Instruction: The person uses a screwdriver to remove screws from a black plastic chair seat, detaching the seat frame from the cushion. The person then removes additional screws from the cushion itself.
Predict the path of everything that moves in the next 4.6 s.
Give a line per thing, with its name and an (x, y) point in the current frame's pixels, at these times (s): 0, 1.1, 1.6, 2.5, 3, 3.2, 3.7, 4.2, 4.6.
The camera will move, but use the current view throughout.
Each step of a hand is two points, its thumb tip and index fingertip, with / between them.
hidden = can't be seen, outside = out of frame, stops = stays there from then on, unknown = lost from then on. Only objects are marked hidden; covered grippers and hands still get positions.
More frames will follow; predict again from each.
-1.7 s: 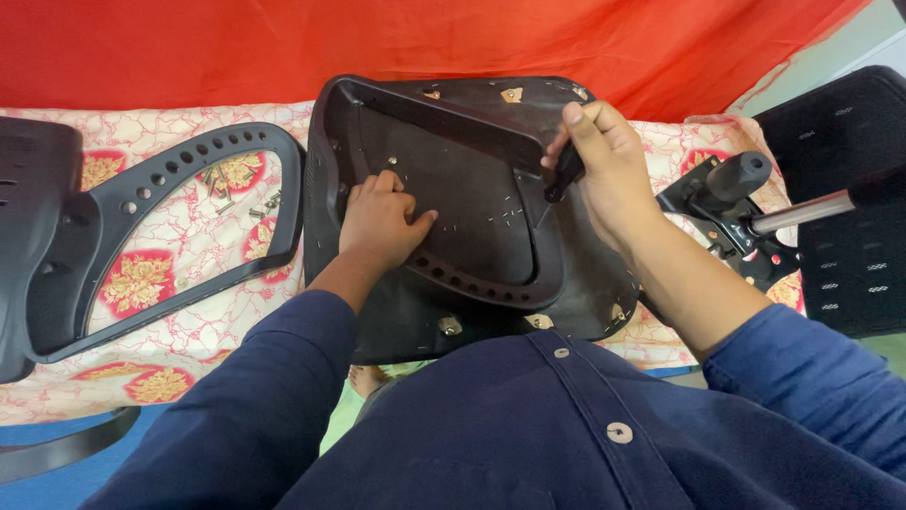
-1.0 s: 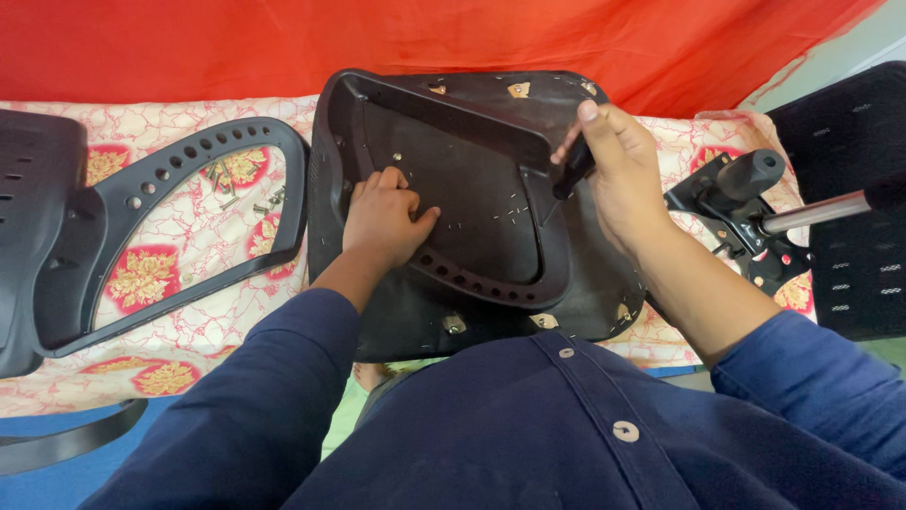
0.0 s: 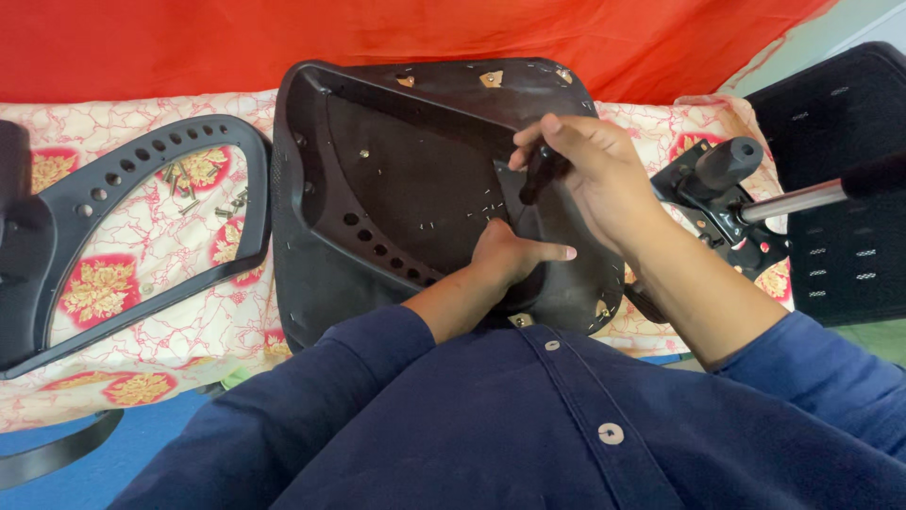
left hand: (569, 252)/(515, 240) (546, 269)/(532, 254) (548, 271)/(534, 256) (545, 268)/(517, 254) stops
right hand: (554, 125)/(530, 149) (551, 140)/(533, 142) (579, 124)/(553, 154) (549, 183)/(563, 156) (546, 186)/(562, 149) (539, 181)/(556, 167) (538, 177)/(549, 164) (546, 177)/(556, 153) (544, 177)/(557, 154)

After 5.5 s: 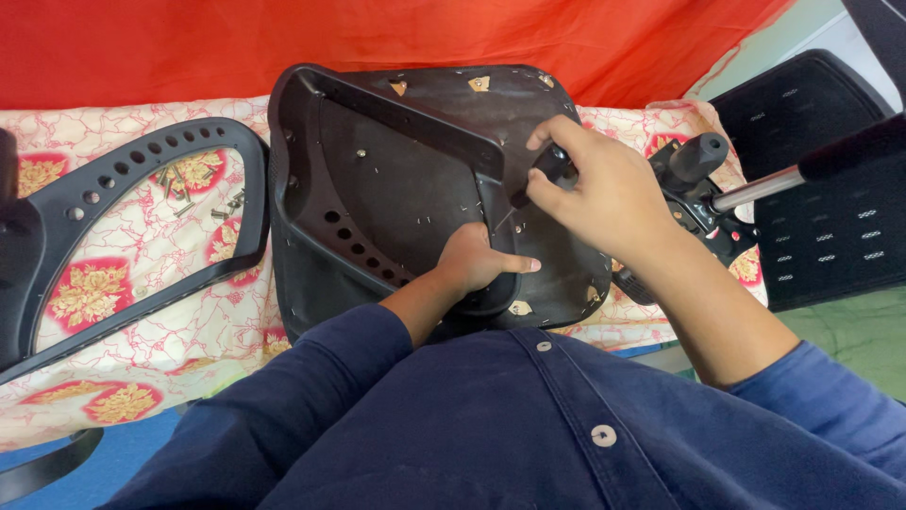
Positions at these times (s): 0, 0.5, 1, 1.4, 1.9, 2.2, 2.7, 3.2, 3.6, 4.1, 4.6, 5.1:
black-handled screwdriver: (534, 184) (536, 186) (537, 183) (535, 179) (558, 178) (587, 178) (574, 184) (582, 188) (575, 180) (513, 135) stops
left hand: (531, 270)/(510, 256) (533, 270)/(511, 257) (533, 270)/(502, 258) (532, 269)/(507, 256) (520, 251)/(489, 264) (486, 250)/(481, 235) (495, 242)/(494, 237) (491, 221)/(481, 221) (452, 210)/(430, 194) (398, 232)/(374, 240) (393, 234)/(379, 241) (392, 238)/(381, 246)
right hand: (532, 182)/(539, 147) (530, 188)/(541, 136) (528, 195)/(545, 146) (530, 187)/(543, 142) (561, 160)/(576, 150) (598, 155)/(614, 150) (566, 173)/(584, 158) (582, 174)/(600, 154) (574, 161)/(592, 148) (513, 110)/(530, 89) (509, 105)/(527, 88) (507, 109)/(517, 97)

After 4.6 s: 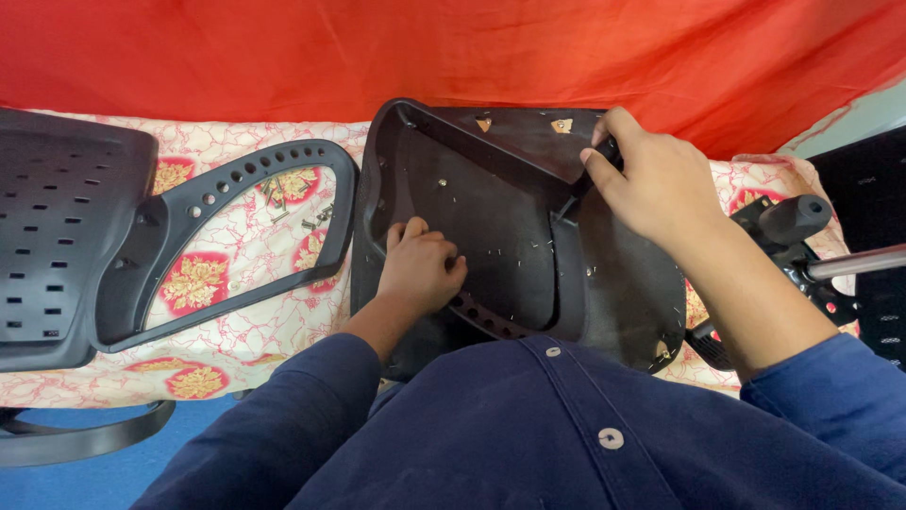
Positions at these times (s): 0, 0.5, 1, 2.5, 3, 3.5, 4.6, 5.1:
right hand: (587, 156)/(606, 142) (585, 159)/(595, 149) (579, 144)/(611, 141) (575, 157)/(594, 140) (571, 173)/(594, 139) (586, 172)/(589, 138) (587, 168)/(599, 142) (577, 155)/(612, 149)

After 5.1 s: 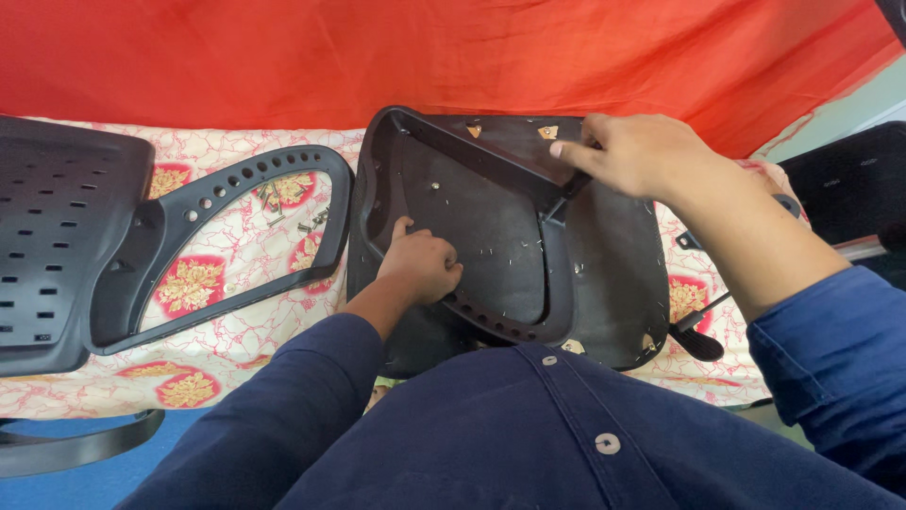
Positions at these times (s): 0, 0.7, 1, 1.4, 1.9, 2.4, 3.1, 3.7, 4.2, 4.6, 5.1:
right hand: (567, 157)/(600, 151) (587, 164)/(600, 147) (579, 173)/(577, 142) (569, 140)/(607, 155) (573, 156)/(602, 141) (569, 159)/(600, 141) (583, 179)/(599, 138) (578, 188)/(591, 146) (568, 171)/(593, 141) (576, 139)/(609, 135) (574, 154)/(594, 146)

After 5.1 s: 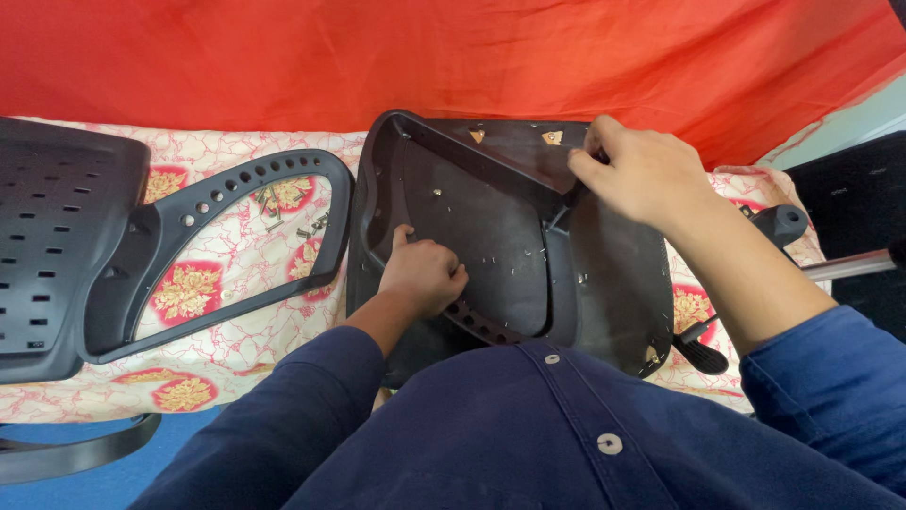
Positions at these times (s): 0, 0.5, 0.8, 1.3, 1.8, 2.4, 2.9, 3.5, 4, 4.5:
right hand: (578, 162)/(599, 155) (579, 180)/(595, 146) (583, 162)/(595, 154) (582, 159)/(598, 156) (581, 156)/(594, 153) (589, 177)/(599, 150) (593, 193)/(604, 153) (584, 167)/(601, 158) (595, 157)/(602, 147) (596, 161)/(602, 131)

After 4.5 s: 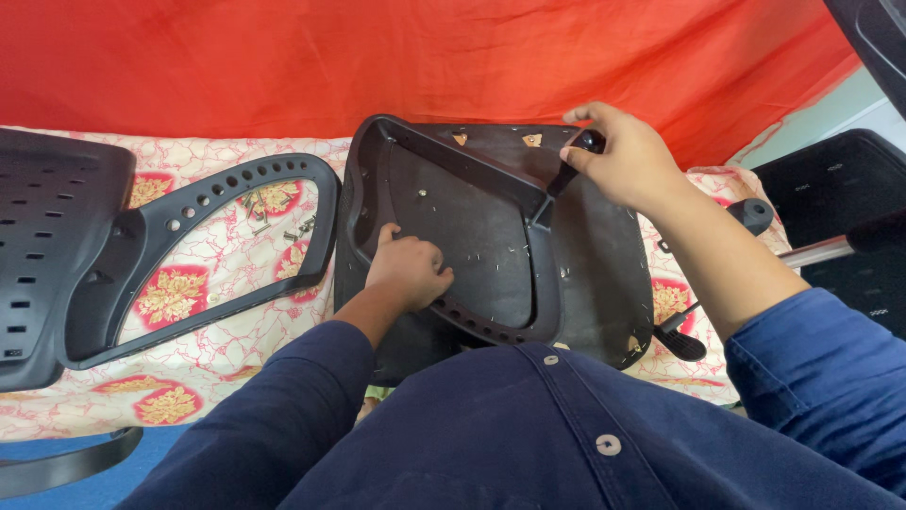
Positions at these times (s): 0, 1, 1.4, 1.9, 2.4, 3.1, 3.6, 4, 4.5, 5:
right hand: (573, 159)/(578, 130) (598, 126)/(577, 147) (594, 114)/(568, 148) (638, 103)/(602, 152) (584, 108)/(581, 135) (588, 113)/(569, 137) (590, 130)/(584, 145) (603, 131)/(578, 140) (598, 119)/(569, 146) (585, 122)/(577, 144)

